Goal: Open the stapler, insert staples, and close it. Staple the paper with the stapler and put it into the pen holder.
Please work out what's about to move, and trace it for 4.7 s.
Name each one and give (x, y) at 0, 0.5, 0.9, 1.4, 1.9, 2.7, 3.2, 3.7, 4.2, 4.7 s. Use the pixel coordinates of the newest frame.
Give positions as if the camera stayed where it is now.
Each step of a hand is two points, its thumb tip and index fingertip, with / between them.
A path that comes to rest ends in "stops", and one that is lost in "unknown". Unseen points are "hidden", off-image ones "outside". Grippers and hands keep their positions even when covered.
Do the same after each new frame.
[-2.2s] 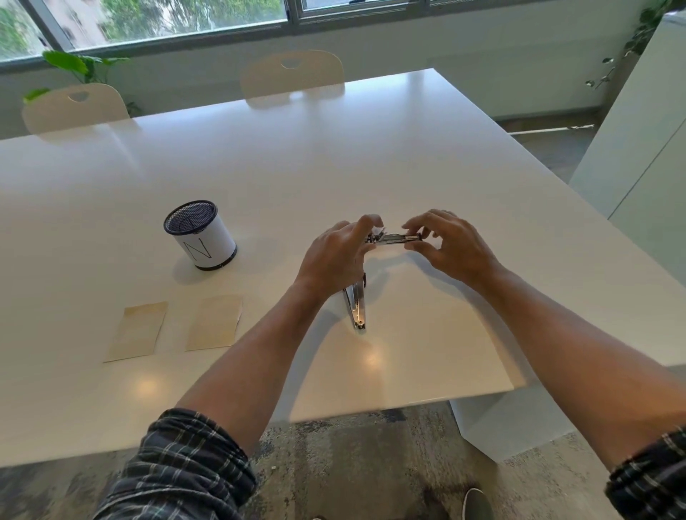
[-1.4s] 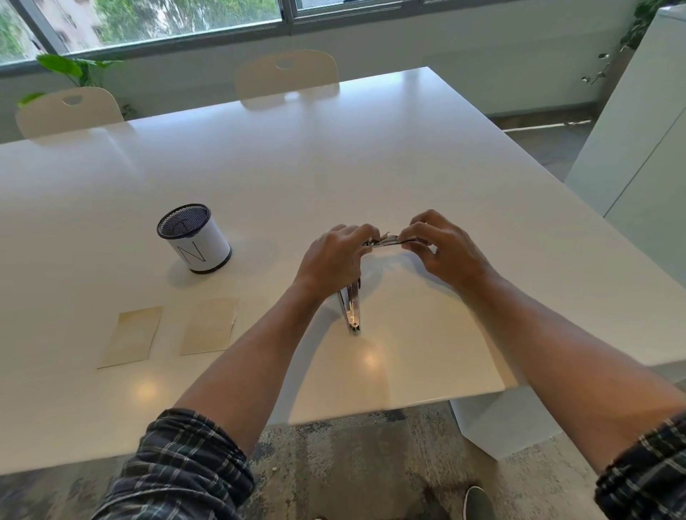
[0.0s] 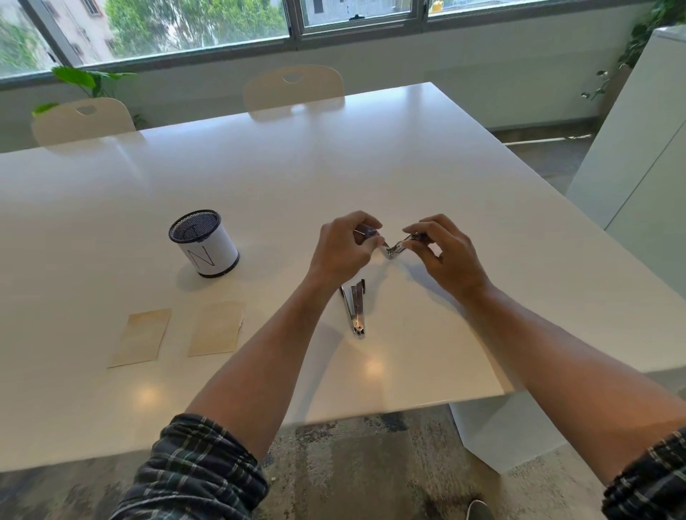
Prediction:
blue and silver stapler: (390, 247) (383, 240) (389, 245) (395, 247) (394, 246) (392, 245) (381, 240) (328, 231) (263, 277) (259, 295)
tan paper slip: (217, 328) (217, 328) (217, 328) (217, 328) (217, 328) (217, 328) (217, 328) (217, 328) (217, 328) (234, 323)
left hand: (382, 239)/(380, 227) (403, 246)/(371, 204) (400, 250)/(381, 211) (403, 249)/(395, 223) (401, 251)/(392, 223) (397, 244)/(392, 220) (364, 246)/(370, 223) (306, 234)/(305, 235) (229, 317)/(227, 288) (248, 324)/(237, 293)
right hand: (410, 240)/(408, 231) (386, 230)/(391, 219) (390, 223)/(383, 222) (390, 226)/(390, 228) (390, 234)/(391, 227) (381, 231)/(389, 225) (358, 219)/(362, 235) (296, 217)/(308, 236) (239, 295)/(257, 290) (246, 314)/(254, 294)

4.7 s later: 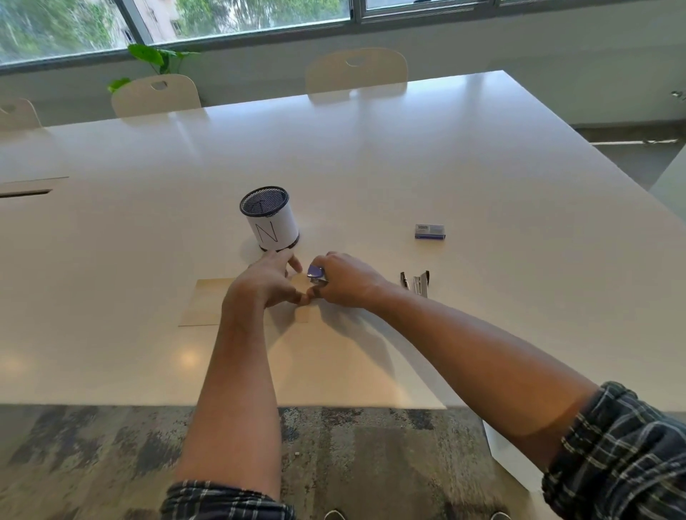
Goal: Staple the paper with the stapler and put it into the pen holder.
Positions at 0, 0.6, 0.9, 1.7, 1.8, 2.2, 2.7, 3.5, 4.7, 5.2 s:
blue and silver stapler: (319, 276) (324, 268) (347, 248) (411, 246) (412, 249) (410, 259) (410, 264) (413, 265) (426, 232) (434, 224)
tan paper slip: (294, 299) (302, 287) (328, 294) (366, 245) (369, 246) (373, 252) (372, 258) (377, 262) (392, 252) (391, 238)
left hand: (307, 302)/(298, 271) (313, 299)/(306, 277) (341, 277)/(333, 244) (354, 255)/(363, 241) (353, 254)/(363, 238) (369, 233)/(374, 238) (368, 240)/(381, 242) (376, 246)/(390, 243) (374, 229)/(385, 241) (379, 228)/(380, 224)
right hand: (306, 292)/(313, 274) (316, 283)/(316, 279) (332, 262)/(331, 258) (394, 247)/(387, 241) (396, 251)/(389, 245) (399, 252)/(393, 252) (393, 253)/(384, 252) (392, 270)/(377, 257) (391, 238)/(397, 238) (400, 224)/(404, 224)

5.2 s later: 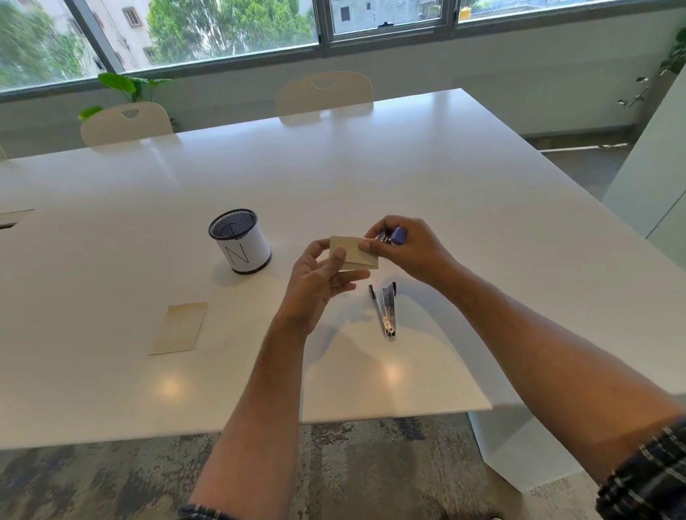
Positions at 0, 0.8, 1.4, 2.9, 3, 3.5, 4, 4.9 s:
blue and silver stapler: (394, 237) (395, 242) (390, 252) (375, 278) (374, 279) (389, 238) (387, 240) (394, 240)
tan paper slip: (354, 253) (349, 248) (361, 259) (345, 250) (345, 252) (354, 253) (363, 267) (351, 252)
left hand: (342, 245)/(344, 241) (330, 247)/(339, 248) (346, 246)/(353, 257) (343, 259)/(356, 256) (341, 263)/(355, 258) (342, 256)/(349, 255) (344, 255)/(350, 261) (336, 245)/(341, 256)
right hand: (362, 240)/(367, 239) (360, 260)/(360, 232) (366, 256)/(368, 249) (362, 261)/(351, 255) (363, 262)/(349, 257) (357, 234)/(362, 228) (350, 242)/(354, 247) (357, 244)/(363, 251)

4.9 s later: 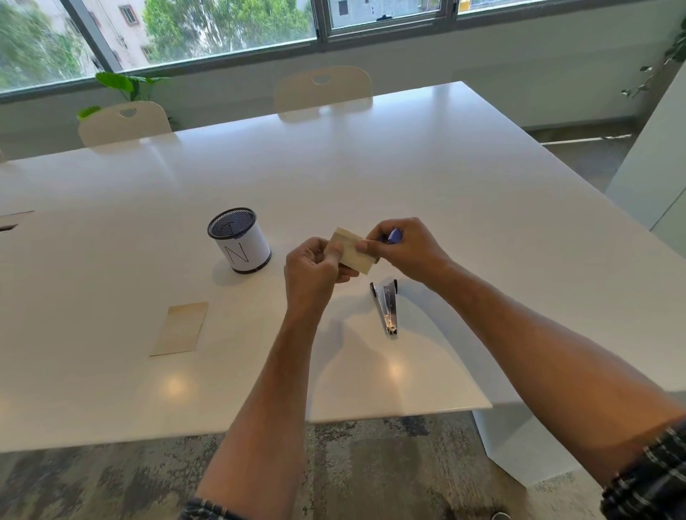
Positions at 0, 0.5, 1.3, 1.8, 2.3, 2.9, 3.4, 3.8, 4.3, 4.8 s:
blue and silver stapler: (394, 237) (391, 252) (379, 254) (381, 254) (372, 256) (373, 252) (375, 254) (372, 254) (384, 236) (394, 248)
tan paper slip: (352, 250) (330, 245) (327, 232) (331, 227) (333, 224) (354, 228) (358, 230) (357, 227) (344, 230) (342, 245)
left hand: (336, 243)/(341, 254) (322, 239)/(326, 246) (318, 232)/(320, 234) (325, 229)/(326, 232) (326, 226)/(328, 230) (352, 229)/(352, 236) (367, 230)/(369, 234) (367, 229)/(365, 231) (332, 225)/(344, 227) (356, 245)/(362, 260)
right hand: (357, 242)/(364, 249) (363, 243)/(364, 233) (372, 217)/(353, 242) (349, 250)/(354, 239) (364, 226)/(347, 226) (359, 234)/(359, 230) (362, 236)/(363, 234) (360, 233)/(360, 231) (379, 214)/(369, 221) (358, 239)/(358, 244)

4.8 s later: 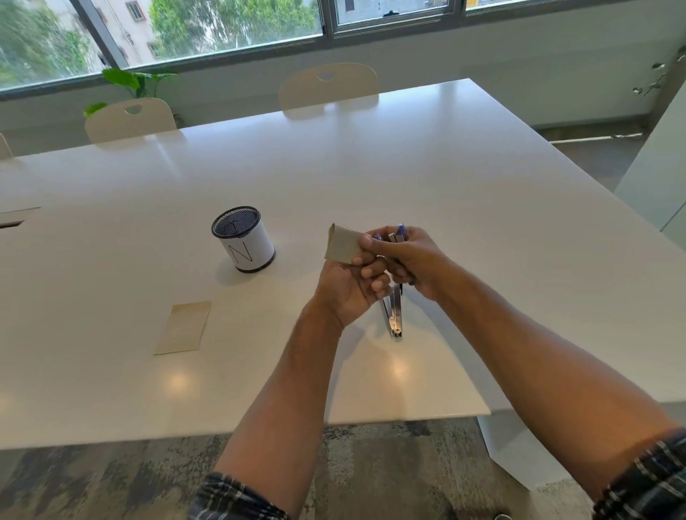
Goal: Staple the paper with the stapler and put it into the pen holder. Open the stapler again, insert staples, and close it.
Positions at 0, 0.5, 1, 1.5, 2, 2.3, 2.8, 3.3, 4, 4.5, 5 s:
blue and silver stapler: (400, 249) (416, 228) (409, 225) (272, 176) (191, 199) (192, 207) (309, 231) (417, 254) (487, 311) stops
tan paper slip: (347, 246) (365, 229) (357, 225) (267, 192) (235, 214) hidden hidden hidden hidden hidden hidden
left hand: (361, 245)/(368, 261) (345, 230)/(350, 237) (342, 233)/(343, 234) (242, 223)/(237, 218) (233, 239)/(231, 234) (236, 232)/(234, 230) (298, 209)/(300, 207) (395, 231)/(400, 233) (448, 277)/(457, 279) (452, 269)/(452, 269) (368, 269)/(380, 269)
right hand: (363, 240)/(363, 245) (380, 223)/(387, 223) (375, 222)/(382, 221) (287, 191)/(293, 189) (255, 209)/(262, 202) (240, 215)/(267, 215) (310, 196)/(298, 215) (409, 218)/(413, 226) (481, 282)/(482, 274) (466, 262)/(476, 260) (381, 282)/(408, 290)

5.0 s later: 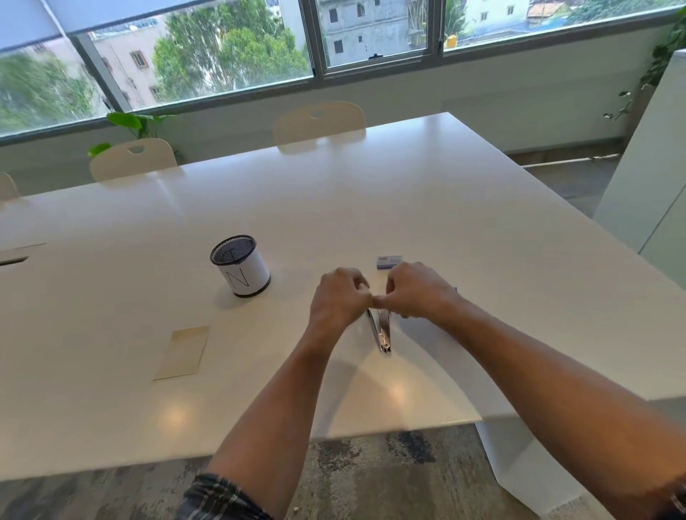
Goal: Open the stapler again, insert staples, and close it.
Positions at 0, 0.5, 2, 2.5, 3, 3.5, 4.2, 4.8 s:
black and silver stapler: (381, 326) (384, 322) (374, 262) (382, 263) (395, 266) (393, 265) (377, 278) (400, 290)
left hand: (358, 289)/(368, 289) (374, 286)/(375, 296) (338, 268)/(337, 262) (366, 263)/(354, 254) (385, 275)/(405, 252) (392, 274)/(388, 265) (374, 283)/(375, 273) (379, 311)/(389, 291)
right hand: (369, 300)/(396, 307) (374, 302)/(383, 303) (409, 239)/(397, 241) (420, 254)/(404, 253) (415, 258)/(400, 259) (410, 254)/(397, 261) (407, 243)/(394, 253) (415, 302)/(410, 294)

